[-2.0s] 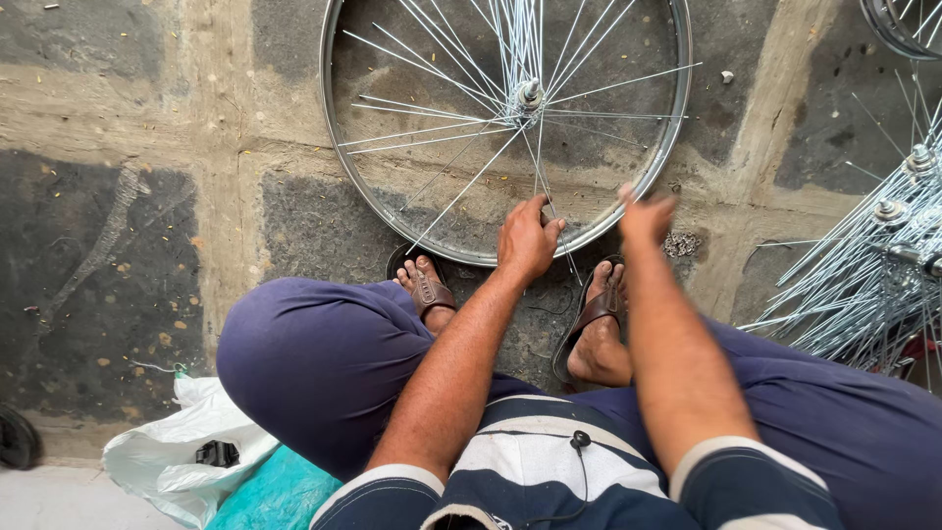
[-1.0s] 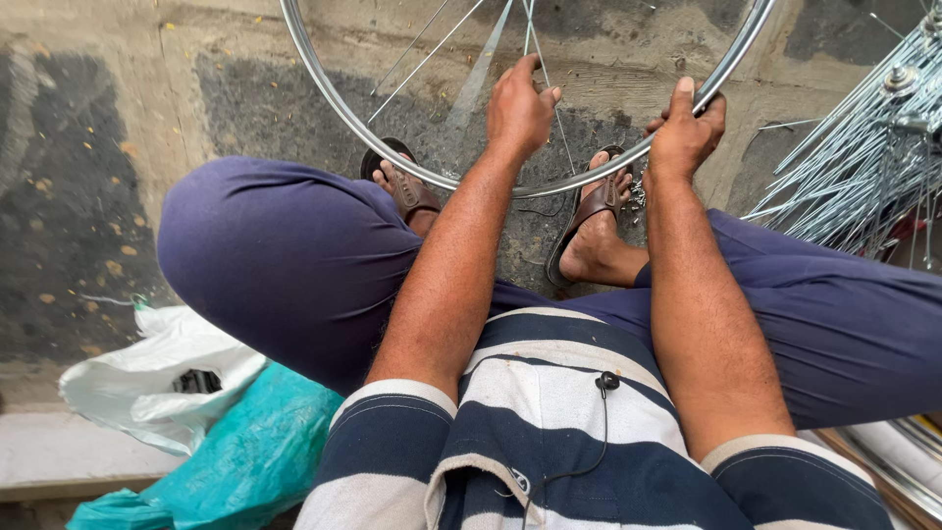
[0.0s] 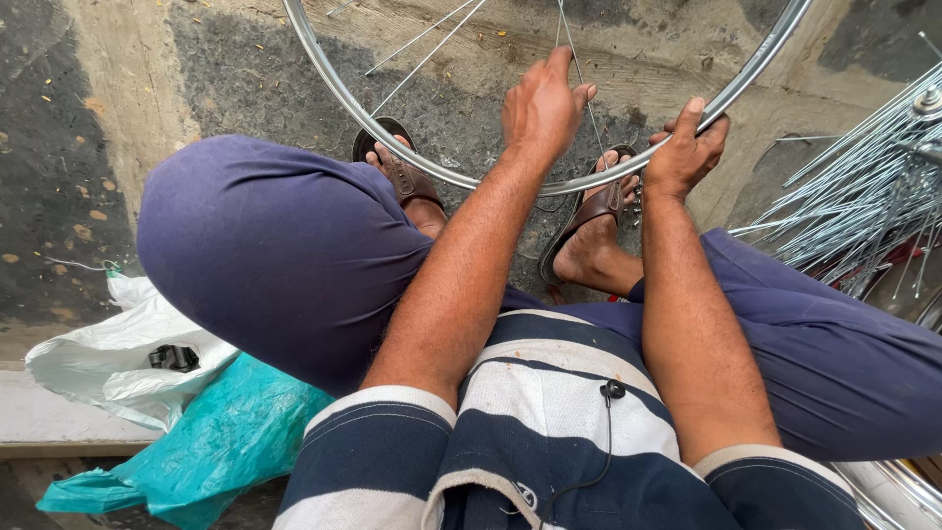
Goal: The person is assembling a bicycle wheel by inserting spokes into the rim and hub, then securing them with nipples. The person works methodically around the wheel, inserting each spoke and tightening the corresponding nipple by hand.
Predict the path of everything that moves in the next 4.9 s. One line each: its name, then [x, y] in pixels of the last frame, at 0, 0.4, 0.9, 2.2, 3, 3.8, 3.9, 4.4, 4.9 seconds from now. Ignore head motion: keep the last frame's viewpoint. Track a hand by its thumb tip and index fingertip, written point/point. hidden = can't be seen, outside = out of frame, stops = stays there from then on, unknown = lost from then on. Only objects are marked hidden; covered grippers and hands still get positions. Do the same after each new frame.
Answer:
silver spoked bicycle wheel: [548, 22] [547, 27] [546, 23] [534, 6] outside outside outside outside outside
left hand: [592, 90]/[564, 54] [591, 90]/[564, 62] [593, 94]/[567, 71] [597, 106]/[570, 85] [576, 130]/[637, 92] [590, 132]/[659, 91] [592, 131]/[662, 90] stops
right hand: [700, 100]/[692, 113] [703, 99]/[693, 114] [705, 98]/[694, 112] [704, 84]/[697, 93] [836, 111]/[848, 102] [678, 179]/[683, 179] [684, 179]/[688, 177] [684, 189]/[687, 179] [669, 191]/[671, 188]

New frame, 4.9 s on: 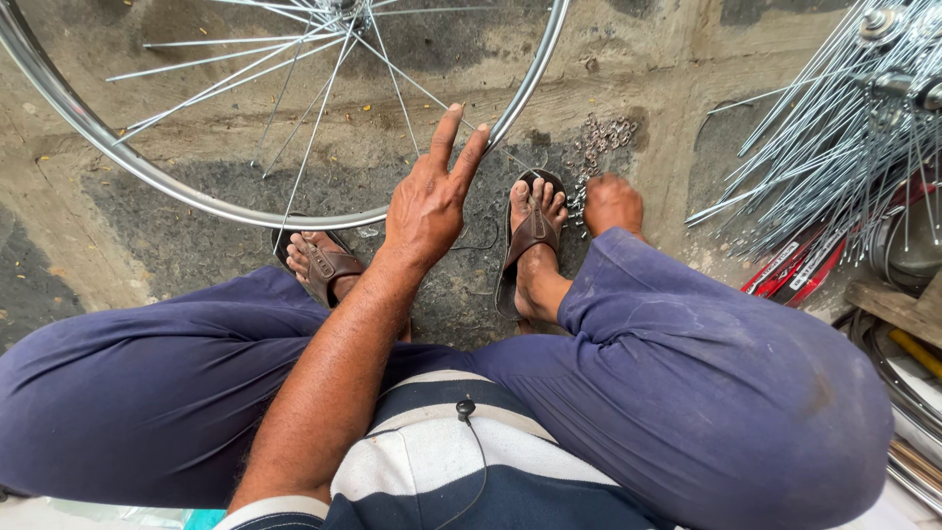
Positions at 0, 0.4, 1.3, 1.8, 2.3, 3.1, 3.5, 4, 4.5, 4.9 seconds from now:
silver spoked bicycle wheel: [331, 26] [324, 7] outside [334, 8] [335, 5] [335, 2] [336, 2] [337, 1] [332, 9] [339, 9]
small metal spoke nipple: hidden [602, 181] [609, 158] [559, 154] [555, 153] [563, 149] [565, 148] [558, 154] [557, 153] [567, 137]
left hand: [441, 183]/[482, 128] [441, 180]/[482, 124] [470, 159]/[500, 110] [474, 151]/[495, 107] [469, 152]/[495, 108] [466, 153]/[497, 108] [469, 154]/[497, 110] [470, 155]/[497, 110] [467, 155]/[494, 109] [451, 151]/[480, 102]
right hand: [591, 190]/[593, 187] [608, 169]/[610, 167] [616, 160]/[620, 141] [563, 159]/[581, 142] [562, 162]/[578, 146] [566, 144]/[558, 155] [569, 140]/[561, 156] [569, 141]/[557, 162] [569, 138]/[558, 166] [580, 120]/[567, 147]

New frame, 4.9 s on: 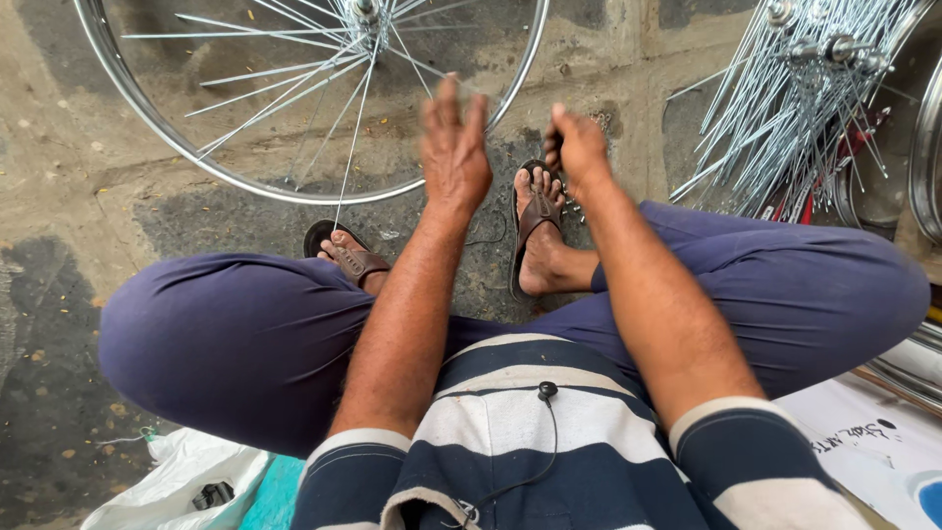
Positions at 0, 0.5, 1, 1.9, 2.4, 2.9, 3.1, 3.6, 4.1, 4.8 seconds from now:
silver spoked bicycle wheel: [353, 26] [353, 17] [363, 8] [362, 3] [353, 12] [353, 37] [355, 38] stops
small metal spoke nipple: [551, 123] [558, 114] [563, 106] [563, 106] hidden hidden hidden hidden hidden hidden
small metal spoke nipple: hidden hidden hidden hidden [675, 90] [540, 147] [539, 148] [532, 154] stops
left hand: [453, 140]/[474, 92] [503, 157]/[476, 114] [511, 169]/[484, 114] [514, 165]/[486, 104] [500, 159]/[492, 118] [489, 127]/[494, 106] [488, 128]/[492, 108] [483, 129]/[490, 114] stops
right hand: [560, 104]/[553, 131] [689, 56]/[700, 25] [599, 129]/[603, 118] [603, 113]/[598, 115] [677, 98]/[677, 97] [543, 144]/[543, 144] [545, 147]/[546, 147] [537, 153]/[538, 148] [544, 158]/[542, 153] [541, 157]/[547, 151]

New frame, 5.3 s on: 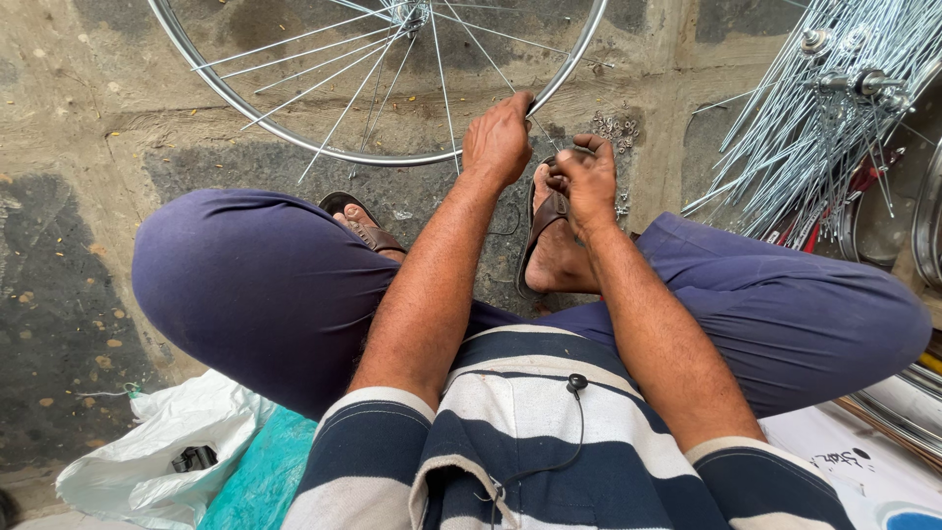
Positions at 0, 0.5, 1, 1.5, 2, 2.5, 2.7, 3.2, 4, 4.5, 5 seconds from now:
silver spoked bicycle wheel: [405, 18] [400, 17] [400, 11] outside outside outside outside outside outside outside outside
left hand: [518, 124]/[524, 105] [513, 123]/[522, 108] [513, 120]/[522, 109] [515, 117]/[520, 92] [491, 110]/[502, 92] [512, 139]/[513, 89] [420, 93]/[410, 82] [347, 97]/[342, 87] [468, 138]/[464, 144] [502, 148]/[489, 156] [532, 143]/[518, 160]
right hand: [565, 153]/[577, 138] [568, 146]/[571, 141] [567, 149]/[568, 141] [547, 129]/[554, 130] [580, 97]/[606, 86] [517, 110]/[520, 108] [511, 128]/[531, 111] [488, 170]/[545, 139] [469, 171]/[523, 138] [590, 130]/[591, 129] [579, 150]/[582, 146]

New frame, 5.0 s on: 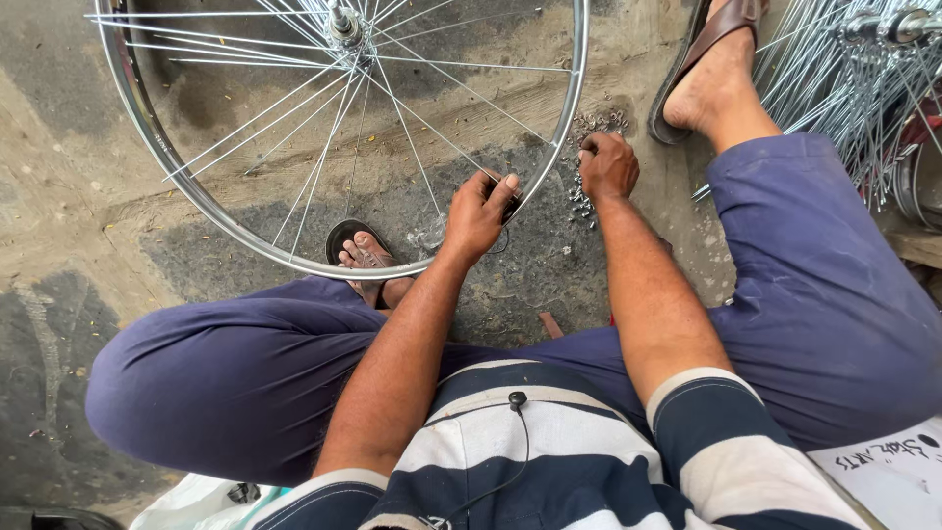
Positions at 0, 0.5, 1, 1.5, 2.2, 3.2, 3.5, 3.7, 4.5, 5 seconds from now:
silver spoked bicycle wheel: [347, 37] [345, 44] [345, 46] [337, 46] [341, 39] [349, 62] [351, 64] [352, 67] [353, 78] [354, 85]
left hand: [515, 178]/[508, 193] [513, 172]/[505, 187] [513, 172]/[507, 185] [506, 175]/[505, 181] [510, 178]/[506, 180] [515, 165]/[525, 165] [522, 174]/[525, 168] [522, 178]/[526, 168] [517, 168]/[509, 172] [518, 165]/[508, 176]
right hand: [583, 154]/[586, 150] [587, 156]/[588, 144] [615, 156]/[620, 145] [634, 175]/[645, 177] [604, 159]/[605, 152] [530, 166]/[531, 163] [529, 185]/[525, 173] [524, 184]/[521, 175] [536, 197]/[538, 190] [531, 203]/[546, 193]

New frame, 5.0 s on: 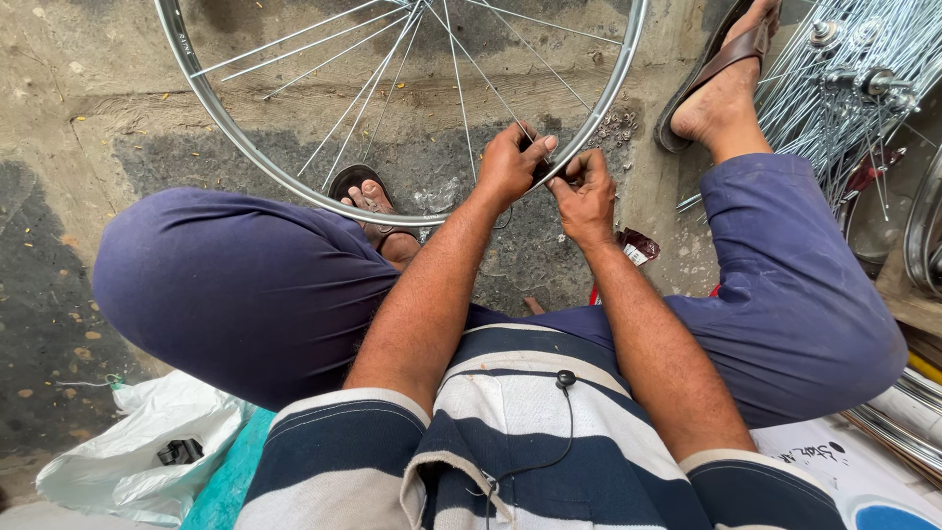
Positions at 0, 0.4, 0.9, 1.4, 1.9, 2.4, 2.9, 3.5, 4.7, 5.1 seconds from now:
silver spoked bicycle wheel: [409, 15] [408, 14] [416, 3] outside outside outside outside outside outside outside
small metal spoke nipple: hidden hidden hidden hidden [587, 157] [574, 164] [560, 167] [565, 161] [552, 164] [550, 165]
right hand: [554, 179]/[573, 171] [556, 175]/[575, 169] [557, 176]/[573, 170] [558, 168]/[561, 160] [589, 161]/[595, 157] [574, 166]/[576, 158] [562, 172]/[560, 169] [572, 158]/[560, 167] [556, 165]/[556, 159] [553, 164]/[554, 160]

